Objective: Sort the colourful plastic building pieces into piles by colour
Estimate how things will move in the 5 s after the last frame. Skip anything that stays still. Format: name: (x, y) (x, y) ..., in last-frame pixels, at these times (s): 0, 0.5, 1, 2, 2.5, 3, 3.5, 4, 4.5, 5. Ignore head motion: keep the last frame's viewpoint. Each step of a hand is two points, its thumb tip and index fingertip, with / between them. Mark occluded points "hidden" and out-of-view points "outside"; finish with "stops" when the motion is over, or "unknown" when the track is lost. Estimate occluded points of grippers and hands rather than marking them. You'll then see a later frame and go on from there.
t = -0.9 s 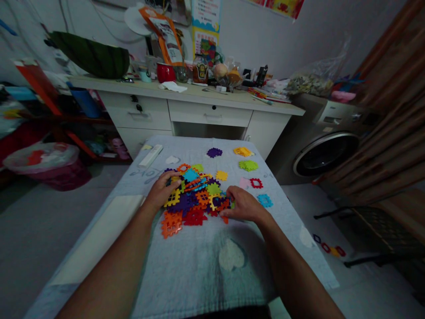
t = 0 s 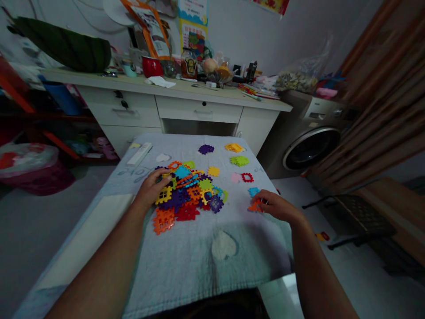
orange triangular piece: (256, 206) (260, 213) (265, 213) stops
light blue openwork piece: (217, 191) (217, 191) (217, 191) (217, 191) (217, 191) (217, 191) (217, 191) (218, 191) (223, 183) (221, 186)
yellow lattice square piece: (164, 195) (164, 195) (164, 195) (164, 195) (164, 195) (164, 195) (165, 190) (165, 185) stops
left hand: (172, 178)/(171, 173) (171, 178)/(170, 172) (169, 177)/(168, 172) (167, 176)/(166, 172) (166, 176)/(165, 172) (168, 175)/(168, 173) (169, 182)/(165, 175) (171, 188)/(169, 180) stops
right hand: (258, 204)/(253, 204) (264, 216)/(259, 211) (256, 199)/(259, 189) (246, 177)/(252, 173) (253, 192)/(259, 183) (254, 193)/(260, 185) (221, 190)/(220, 187) (220, 190)/(220, 187) (226, 181)/(227, 181) (220, 193)/(220, 189)

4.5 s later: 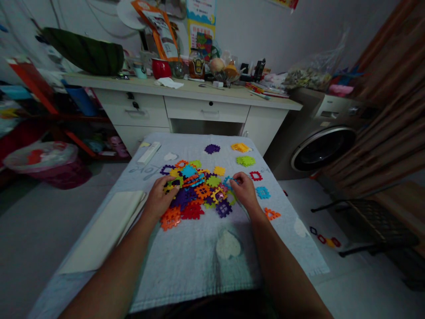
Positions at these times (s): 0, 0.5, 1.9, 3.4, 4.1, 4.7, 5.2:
light blue openwork piece: (228, 183) (226, 186) (264, 190) stops
solid yellow square piece: (220, 171) (220, 171) (220, 171) (220, 171) (222, 169) (234, 155) (241, 146)
right hand: (232, 181)/(232, 181) (226, 193)/(226, 189) (232, 184)/(230, 176) (227, 170)/(224, 164) (225, 174)/(223, 167) unknown

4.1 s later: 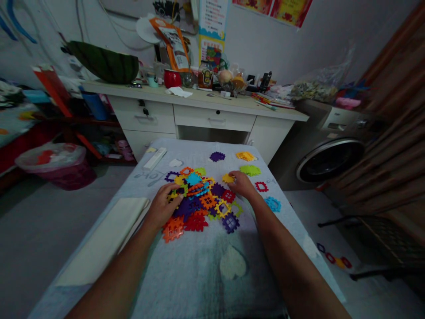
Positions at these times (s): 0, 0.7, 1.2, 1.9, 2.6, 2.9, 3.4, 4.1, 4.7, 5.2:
solid yellow square piece: (228, 178) (240, 164) (247, 155) stops
solid purple square piece: (218, 190) (218, 190) (218, 190) (217, 190) (224, 183) (224, 183) (221, 157) stops
solid light blue square piece: (194, 179) (194, 179) (194, 179) (194, 179) (194, 179) (194, 179) (194, 179) (194, 179) (195, 177) (217, 171)

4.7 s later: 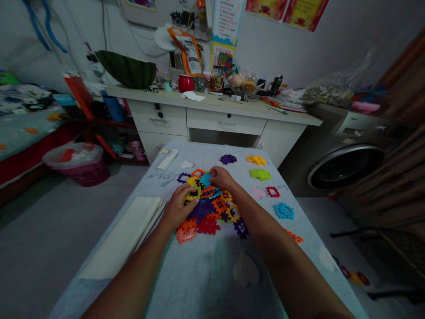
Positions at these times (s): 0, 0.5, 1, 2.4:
solid light blue square piece: (207, 179) (229, 174) (232, 185) (280, 208)
right hand: (212, 180)/(209, 175) (231, 175)/(230, 172) (234, 191)/(232, 182) (245, 208)/(240, 197)

